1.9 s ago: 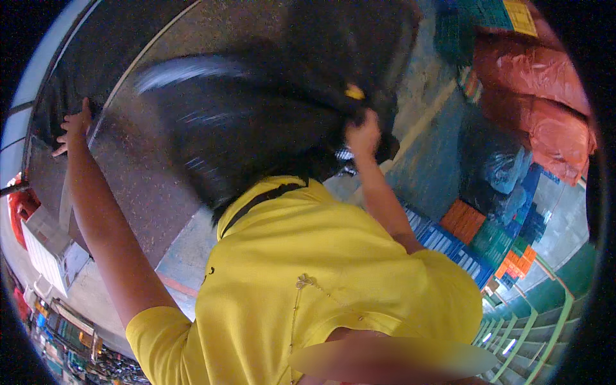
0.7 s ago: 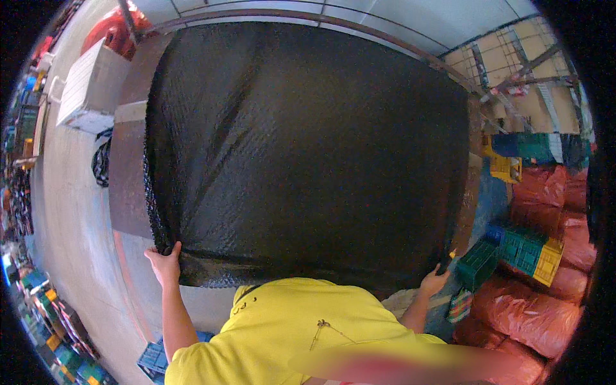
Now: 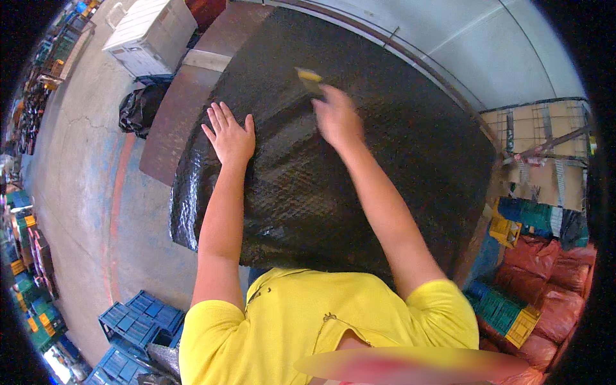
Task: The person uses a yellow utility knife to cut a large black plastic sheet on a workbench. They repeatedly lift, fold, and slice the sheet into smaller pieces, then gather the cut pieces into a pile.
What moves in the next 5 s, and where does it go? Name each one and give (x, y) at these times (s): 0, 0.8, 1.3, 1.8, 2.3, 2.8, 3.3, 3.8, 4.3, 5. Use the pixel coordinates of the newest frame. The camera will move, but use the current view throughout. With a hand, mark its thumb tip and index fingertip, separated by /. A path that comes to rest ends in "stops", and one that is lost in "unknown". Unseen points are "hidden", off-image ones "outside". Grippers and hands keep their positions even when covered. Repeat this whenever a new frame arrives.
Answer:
yellow and black utility knife: (312, 83) (468, 228) (340, 266) (323, 205) (377, 327) (489, 181) (434, 304) (476, 230) (280, 94) (398, 161)
large black plastic sheet: (337, 159) (353, 172) (332, 207) (333, 127) (354, 82) (394, 106) (346, 171) (340, 164) (333, 178) (355, 181)
cut black plastic pieces: hidden hidden hidden (323, 217) (359, 293) (359, 293) hidden hidden hidden hidden
left hand: (248, 116)/(220, 102) (264, 114)/(250, 87) (362, 143)/(386, 145) (313, 66)/(292, 44) (283, 56)/(273, 40) (248, 47)/(226, 46) (177, 207)/(163, 212) (240, 107)/(219, 93) (234, 110)/(214, 97) (377, 141)/(410, 144)
right hand: (327, 110)/(334, 96) (457, 242)/(468, 228) (327, 289)/(339, 268) (314, 233)/(334, 233) (365, 320)/(366, 326) (480, 192)/(489, 199) (430, 299)/(436, 308) (465, 238)/(466, 245) (301, 108)/(295, 95) (384, 193)/(400, 171)

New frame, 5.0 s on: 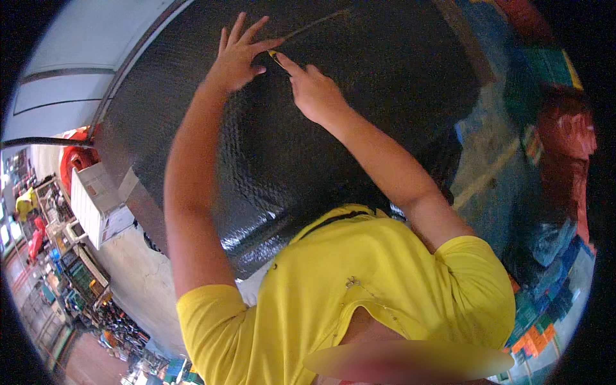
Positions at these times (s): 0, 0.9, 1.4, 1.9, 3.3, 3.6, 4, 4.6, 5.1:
yellow and black utility knife: (276, 59) (379, 125) (482, 83) outside (276, 45) (440, 4) (314, 123) (287, 133) (465, 167)
large black plastic sheet: (279, 111) (213, 35) (235, 22) (237, 31) (260, 104) (275, 100) (278, 133) (188, 46) (240, 24)
cut black plastic pieces: hidden (307, 137) (420, 147) hidden hidden hidden hidden hidden hidden
cut black plastic pieces: hidden hidden hidden hidden hidden hidden hidden (294, 146) (411, 154)
left hand: (253, 67)/(269, 35) (174, 88)/(149, 95) (148, 108)/(132, 129) (156, 135)/(154, 144) (178, 174)/(160, 189) (172, 157)/(151, 166) (255, 84)/(273, 57) (170, 87)/(145, 97) (158, 100)/(140, 113)
right hand: (305, 90)/(289, 62) (374, 153)/(388, 141) (472, 84)/(479, 92) outside (302, 37)/(276, 34) (435, 21)/(433, 4) (337, 154)/(323, 127) (314, 158)/(330, 138) (447, 171)/(453, 176)

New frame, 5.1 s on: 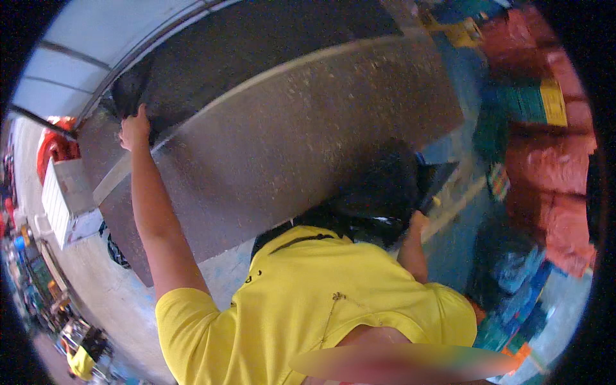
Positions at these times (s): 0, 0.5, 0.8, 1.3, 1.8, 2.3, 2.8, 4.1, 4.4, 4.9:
yellow and black utility knife: (431, 205) (400, 15) (437, 46) (447, 155) (140, 135) (370, 42) (254, 90) (444, 212) (410, 24) (454, 116)
large black plastic sheet: (241, 48) (243, 36) (246, 64) (246, 127) (239, 138) (264, 131) (266, 151) (216, 51) (240, 47) (263, 114)
left hand: (149, 107)/(128, 117) (144, 115)/(138, 126) (138, 159)/(137, 170) (167, 231)/(127, 245) (153, 182)/(133, 198) (151, 188)/(131, 202) (244, 91)/(259, 68) (140, 101)/(130, 108) (123, 141)/(107, 164) (170, 252)/(168, 256)
right hand: (414, 209)/(419, 213) (395, 23)/(407, 24) (428, 53)/(436, 51) (446, 160)/(455, 158) (167, 127)/(159, 116) (391, 49)/(379, 39) (271, 112)/(263, 90) (429, 204)/(438, 212) (404, 32)/(421, 31) (446, 116)/(457, 116)

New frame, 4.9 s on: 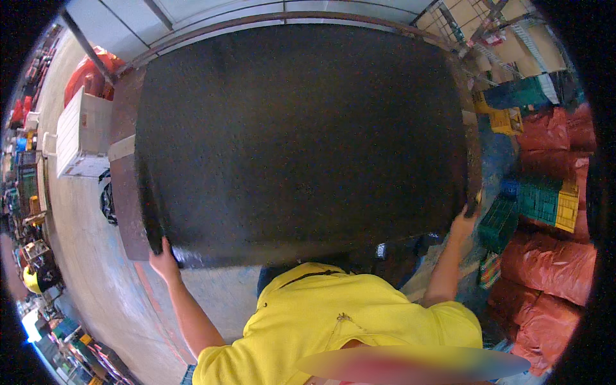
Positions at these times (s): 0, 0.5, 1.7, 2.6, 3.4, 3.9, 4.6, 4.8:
yellow and black utility knife: (473, 204) (488, 220) (362, 132) (292, 212) (465, 109) (470, 190) (398, 97) (145, 150)
large black plastic sheet: (303, 144) (287, 158) (287, 158) (293, 98) (319, 74) (309, 140) (283, 149) (280, 139)
cut black plastic pieces: hidden hidden hidden (351, 262) (404, 258) stops
left hand: (163, 235)/(159, 238) (157, 222)/(130, 224) (248, 111)/(252, 74) (212, 82)/(182, 80) (160, 118)/(147, 119) (147, 224)/(141, 226) (172, 160)/(150, 161) (170, 169)/(148, 170)
right hand: (465, 202)/(475, 205) (475, 209)/(477, 216) (378, 163)/(381, 137) (293, 232)/(315, 218) (459, 121)/(470, 129) (461, 189)/(471, 196) (380, 118)/(392, 111) (165, 151)/(163, 140)

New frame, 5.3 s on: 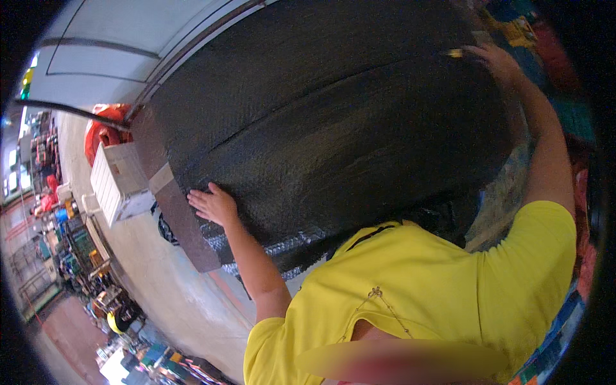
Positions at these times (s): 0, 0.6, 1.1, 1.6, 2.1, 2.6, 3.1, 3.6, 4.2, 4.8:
yellow and black utility knife: (462, 53) (353, 116) (426, 216) (468, 118) (481, 38) (515, 143) (534, 142) (193, 165) (485, 72) (409, 236)
large black plastic sheet: (322, 120) (335, 140) (300, 32) (301, 31) (321, 36) (336, 111) (315, 127) (315, 145) (325, 129) (343, 170)
cut black plastic pieces: hidden hidden (348, 153) (424, 186) (456, 215) (456, 215) hidden hidden hidden hidden
left hand: (210, 183)/(190, 191) (312, 96)/(339, 79) (250, 63)/(221, 51) (215, 92)/(189, 96) (185, 117)/(175, 123) (248, 242)/(230, 255) (208, 165)/(187, 176) (210, 165)/(187, 178) (226, 140)/(193, 136) (307, 95)/(318, 69)
right hand: (477, 64)/(465, 47) (369, 151)/(361, 122) (415, 231)/(432, 220) (451, 227)/(458, 223) (476, 48)/(490, 50) (510, 146)/(518, 144) (522, 137)/(529, 144) (210, 156)/(199, 151) (481, 94)/(484, 74) (415, 251)/(417, 234)

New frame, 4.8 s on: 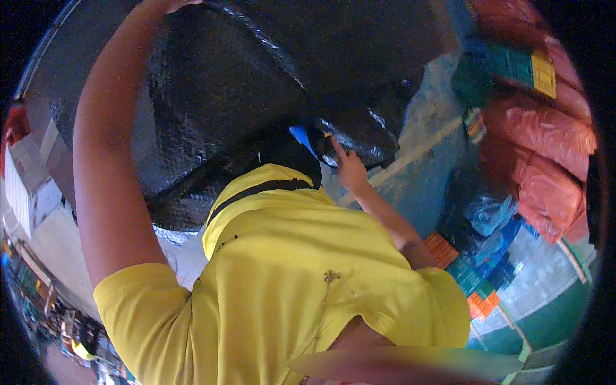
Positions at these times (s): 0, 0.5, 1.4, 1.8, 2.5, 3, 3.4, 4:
yellow and black utility knife: (329, 142) (262, 89) outside (433, 81) (85, 72) outside outside (351, 130)
large black plastic sheet: (241, 72) outside outside (236, 34) (209, 26) (224, 28) (236, 18) outside
cut black plastic pieces: hidden (254, 89) (381, 108) stops
left hand: outside (122, 23)/(92, 33) (68, 73)/(70, 80) (166, 214)/(150, 234) (100, 112)/(78, 136) (98, 118)/(77, 141) (182, 9)/outside outside
right hand: (340, 160)/(338, 139) (282, 109)/(294, 92) outside (428, 78)/(437, 83) (120, 54)/(111, 46) outside (281, 15)/outside (342, 148)/(355, 133)

